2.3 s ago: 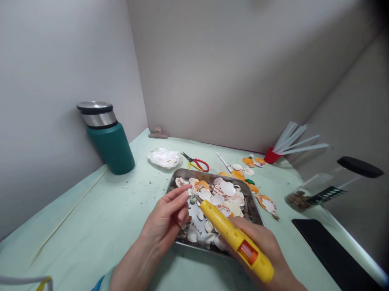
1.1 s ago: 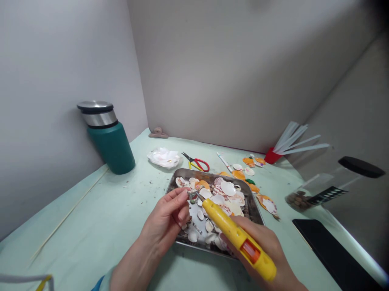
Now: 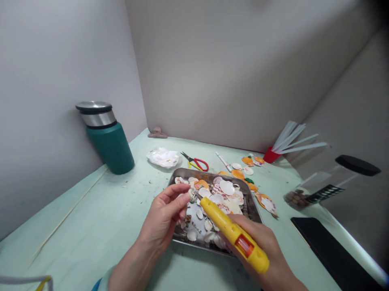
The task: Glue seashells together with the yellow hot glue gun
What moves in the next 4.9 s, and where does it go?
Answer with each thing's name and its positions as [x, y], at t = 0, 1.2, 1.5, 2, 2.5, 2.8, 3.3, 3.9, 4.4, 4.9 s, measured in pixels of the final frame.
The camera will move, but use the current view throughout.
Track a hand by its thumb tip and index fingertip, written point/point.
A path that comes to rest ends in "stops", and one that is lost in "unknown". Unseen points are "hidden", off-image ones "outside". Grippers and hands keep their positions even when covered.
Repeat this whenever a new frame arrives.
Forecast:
yellow hot glue gun: [234, 234] [234, 234] [234, 236] [234, 236] [233, 235] [233, 236] [239, 225] [243, 219] [242, 222] [240, 220]
right hand: [227, 236]/[223, 233] [226, 236]/[223, 230] [227, 240]/[223, 232] [225, 239]/[222, 232] [226, 237]/[223, 232] [226, 238]/[224, 231] [223, 231]/[227, 237] [228, 233]/[224, 221] stops

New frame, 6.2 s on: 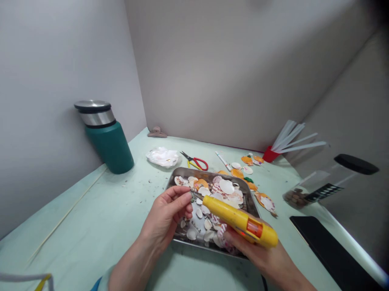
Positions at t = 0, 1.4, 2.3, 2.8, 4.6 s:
yellow hot glue gun: [239, 221] [231, 192] [229, 192] [239, 180] [207, 209]
teal bottle with steel lid: [108, 140] [108, 140] [108, 140] [108, 140] [123, 132]
small greenish-gray shell piece: [193, 196] [203, 203] [202, 203] hidden hidden
left hand: [193, 193]/[189, 190] [202, 204]/[200, 198] [202, 203]/[197, 199] [197, 204]/[196, 200] [143, 134]/[134, 121]
right hand: [225, 231]/[222, 225] [212, 203]/[213, 195] [212, 201]/[212, 191] [222, 190]/[221, 186] [75, 123]/[96, 87]

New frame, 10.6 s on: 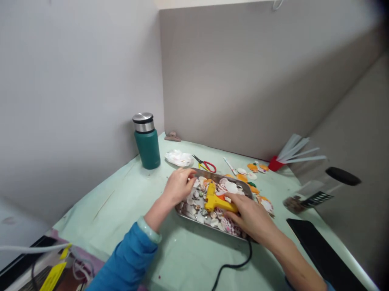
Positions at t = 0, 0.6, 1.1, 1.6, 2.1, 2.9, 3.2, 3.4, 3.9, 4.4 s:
yellow hot glue gun: [216, 201] [246, 185] [254, 184] [248, 186] [249, 185] [251, 187] [259, 197] stops
small slender white shell: hidden hidden hidden hidden hidden [210, 181] [215, 184] [223, 194] [235, 206] [233, 202]
left hand: [195, 179]/[198, 175] [196, 183]/[201, 182] [197, 189]/[200, 190] [197, 189]/[203, 188] [197, 185]/[202, 187] [212, 182]/[211, 176] [216, 186]/[216, 181] [225, 194]/[225, 190] [236, 204]/[232, 202] [233, 203]/[226, 197]
right hand: [228, 210]/[224, 199] [241, 199]/[242, 197] [250, 193]/[251, 207] [244, 195]/[246, 206] [244, 194]/[246, 207] [244, 197]/[245, 208] [243, 203]/[240, 204] [241, 201]/[239, 202] [240, 202]/[238, 202] [239, 198]/[239, 198]

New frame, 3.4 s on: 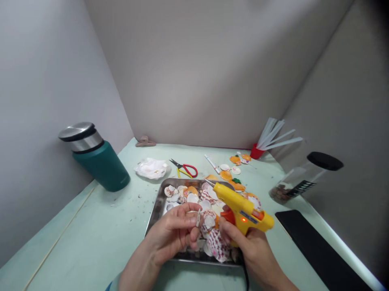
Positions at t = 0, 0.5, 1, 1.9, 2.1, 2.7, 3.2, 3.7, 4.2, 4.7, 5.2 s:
yellow hot glue gun: [243, 210] [241, 211] [242, 208] [228, 222] [226, 224] stops
small slender white shell: [198, 219] [216, 231] [214, 222] [192, 204] [189, 203] stops
left hand: [200, 220]/[202, 210] [216, 229]/[213, 225] [213, 225]/[205, 218] [187, 210]/[191, 211] [185, 208]/[189, 209] stops
right hand: [222, 221]/[222, 219] [221, 224]/[220, 221] [220, 217]/[222, 213] [219, 229]/[217, 223] [218, 230]/[216, 223] [220, 232]/[215, 224] stops

